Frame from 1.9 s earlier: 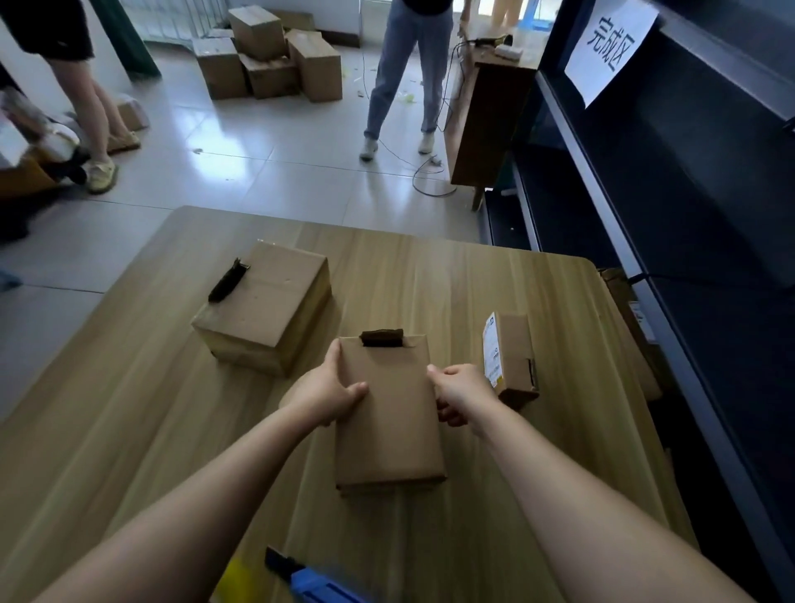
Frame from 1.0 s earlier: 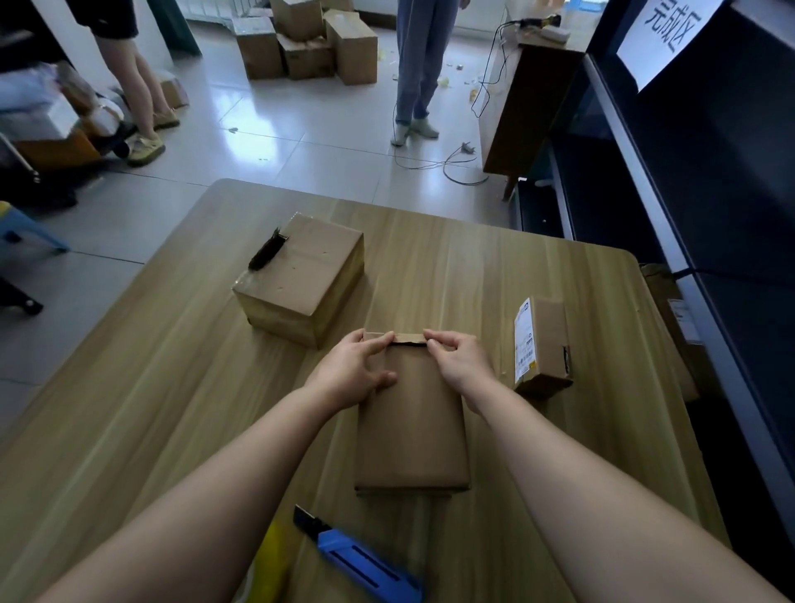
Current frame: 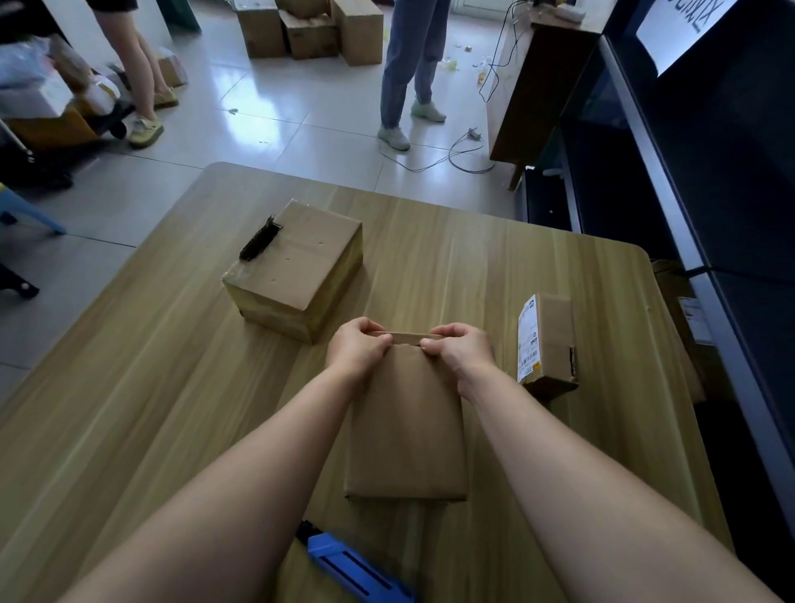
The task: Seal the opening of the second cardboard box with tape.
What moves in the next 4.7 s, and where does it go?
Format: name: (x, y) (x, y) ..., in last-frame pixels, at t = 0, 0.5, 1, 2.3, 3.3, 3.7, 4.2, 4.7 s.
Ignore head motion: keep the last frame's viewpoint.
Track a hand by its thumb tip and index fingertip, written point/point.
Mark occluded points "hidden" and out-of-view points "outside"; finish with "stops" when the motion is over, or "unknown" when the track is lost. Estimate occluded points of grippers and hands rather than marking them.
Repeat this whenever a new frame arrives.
long brown cardboard box: (406, 419) (406, 420) (405, 420) (391, 436) stops
yellow tape roll: (246, 569) (246, 569) (246, 569) (246, 569) (193, 592) (190, 539) (195, 456) (222, 389)
left hand: (389, 333)/(387, 335) (389, 331)/(387, 334) (382, 326)/(385, 333) (264, 363)/(273, 365) (144, 545)/(162, 526) (108, 518)/(124, 504) (119, 471)/(133, 487) (184, 421)/(195, 436)
right hand: (418, 345)/(428, 336) (420, 337)/(429, 338) (427, 338)/(430, 339) (310, 339)/(314, 346) outside/(229, 584) (184, 597)/(210, 557) (181, 433)/(199, 446) (207, 383)/(220, 400)

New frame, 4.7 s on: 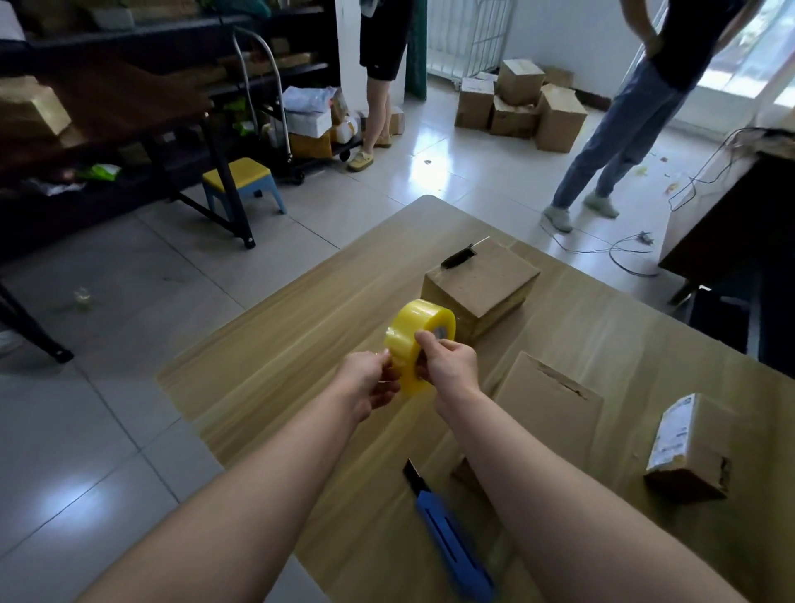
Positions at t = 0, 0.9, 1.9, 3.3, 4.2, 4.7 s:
yellow tape roll: (419, 342) (584, 320) (627, 361) (679, 416) (649, 432) (659, 421)
left hand: (387, 352)/(393, 364) (526, 282)/(521, 296) (565, 306)/(566, 315) (564, 319)/(556, 328) (521, 340)/(518, 347) (508, 332)/(506, 341)
right hand: (412, 333)/(413, 349) (557, 309)/(561, 312) (644, 347)/(636, 306) (626, 392)/(663, 364) (599, 407)/(623, 377) (615, 410)/(626, 375)

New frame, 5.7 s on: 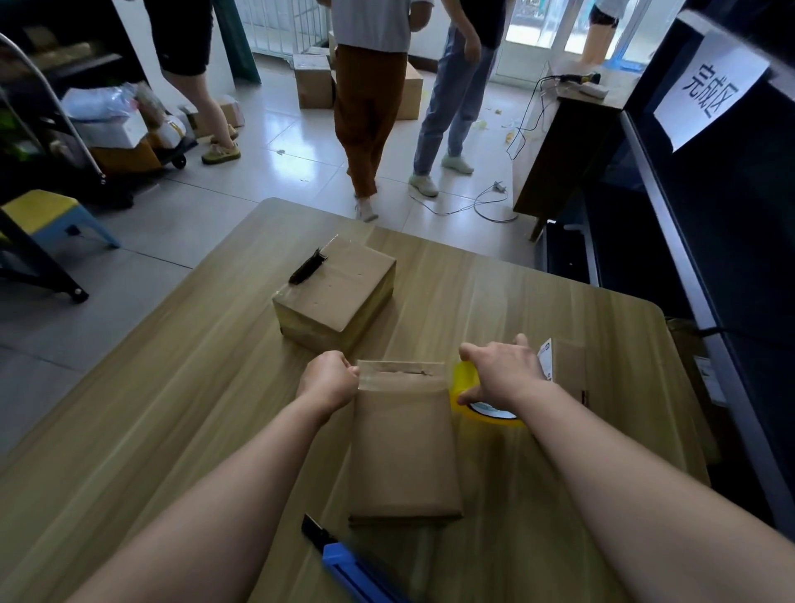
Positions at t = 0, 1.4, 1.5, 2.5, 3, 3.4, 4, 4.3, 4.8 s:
long brown cardboard box: (404, 441) (404, 441) (404, 441) (380, 445) (315, 435) (250, 433) (191, 441) (165, 437) (165, 437)
yellow tape roll: (492, 395) (492, 400) (492, 400) (484, 417) (431, 448) (373, 459) (324, 464) (313, 468) (303, 471)
left hand: (354, 363)/(350, 375) (355, 369)/(351, 386) (356, 370)/(351, 386) (369, 369)/(349, 384) (368, 380)/(359, 354) (325, 414)/(303, 359) (264, 425)/(252, 375) (258, 435)/(264, 432) (291, 432)/(272, 428)
right hand: (453, 393)/(464, 354) (454, 395)/(464, 357) (454, 395)/(464, 357) (440, 414)/(455, 373) (383, 428)/(410, 390) (323, 443)/(357, 398) (278, 454)/(316, 400) (266, 443)/(313, 402) (289, 418)/(305, 411)

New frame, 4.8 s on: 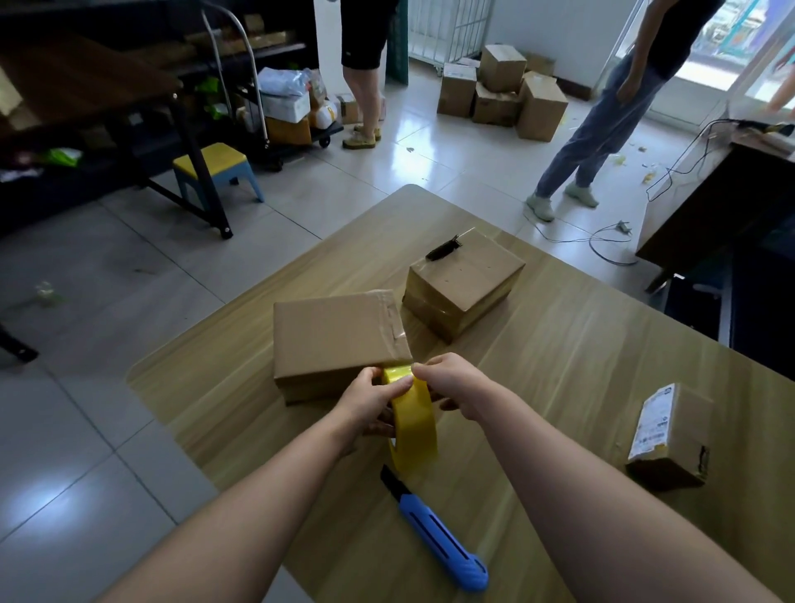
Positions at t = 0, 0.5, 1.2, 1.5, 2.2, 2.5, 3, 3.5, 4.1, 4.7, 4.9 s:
yellow tape roll: (409, 416) (408, 421) (401, 425) (400, 426) (389, 438) (385, 437) (383, 438) (382, 439) (379, 440) stops
blue utility knife: (436, 532) (436, 532) (436, 532) (436, 532) (441, 504) (479, 437) (450, 383) (442, 380) (433, 368) (404, 364) (404, 364)
left hand: (412, 378)/(387, 373) (416, 385)/(391, 377) (412, 382)/(388, 369) (410, 383)/(386, 364) (402, 394)/(385, 377) (399, 395)/(385, 379) (396, 394)/(378, 380) (396, 394)/(375, 380) (391, 395)/(376, 379) (388, 398)/(373, 379) (388, 402)/(375, 377)
right hand: (411, 367)/(420, 368) (396, 354)/(404, 333) (402, 344)/(415, 336) (427, 443)/(429, 442) (432, 508)/(440, 482) (469, 435)/(472, 425) (409, 367)/(442, 384) (400, 371)/(437, 379) (392, 369)/(425, 365) (377, 368)/(401, 364) (380, 368)/(402, 357)

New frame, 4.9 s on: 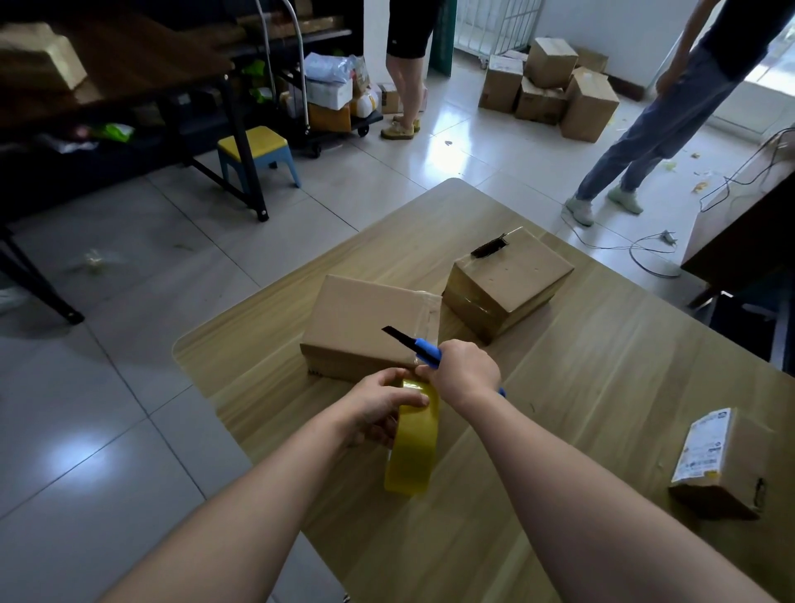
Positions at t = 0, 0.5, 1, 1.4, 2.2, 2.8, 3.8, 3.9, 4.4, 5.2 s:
yellow tape roll: (411, 436) (409, 452) (404, 463) (406, 453) (470, 363) (473, 328) (470, 370) (463, 394) (426, 414) (427, 403)
blue utility knife: (445, 361) (456, 383) (458, 446) (452, 468) stops
left hand: (428, 397)/(414, 371) (425, 412)/(415, 387) (418, 431)/(414, 393) (418, 417)/(416, 386) (456, 306)/(452, 307) (442, 251)/(439, 258) (459, 288)/(446, 287) (460, 268)/(447, 268) (434, 270)/(423, 270) (430, 273)/(421, 274)
right hand: (420, 362)/(443, 353) (426, 378)/(447, 385) (442, 454)/(455, 442) (438, 427)/(446, 441) (461, 332)/(472, 344) (458, 259)/(478, 287) (446, 300)/(476, 324) (452, 299)/(471, 339) (442, 336)/(451, 366) (437, 323)/(455, 364)

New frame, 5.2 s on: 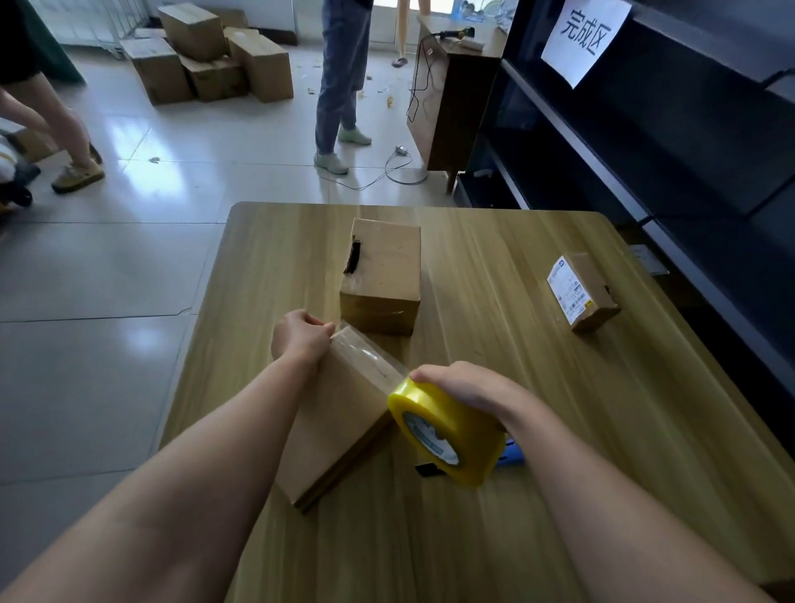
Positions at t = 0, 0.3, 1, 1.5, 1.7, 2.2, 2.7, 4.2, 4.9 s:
long brown cardboard box: (330, 414) (330, 414) (330, 414) (330, 414) (330, 414) (330, 414) (332, 429) (299, 417) (303, 421)
yellow tape roll: (446, 431) (449, 431) (460, 450) (454, 459) (453, 461) (451, 465) (451, 466) (422, 407) (424, 414)
left hand: (332, 320)/(325, 327) (333, 321)/(325, 328) (345, 323)/(339, 330) (341, 326)/(334, 334) (342, 329)/(335, 336) (338, 346)/(334, 355) (360, 337)/(354, 342) (312, 374)/(312, 329) (308, 369)/(319, 340)
right hand: (410, 365)/(436, 380) (410, 363)/(427, 376) (424, 373)/(443, 386) (422, 389)/(444, 403) (422, 393)/(443, 408) (424, 403)/(448, 415) (426, 403)/(448, 417) (381, 390)/(389, 352) (384, 401)/(395, 357)

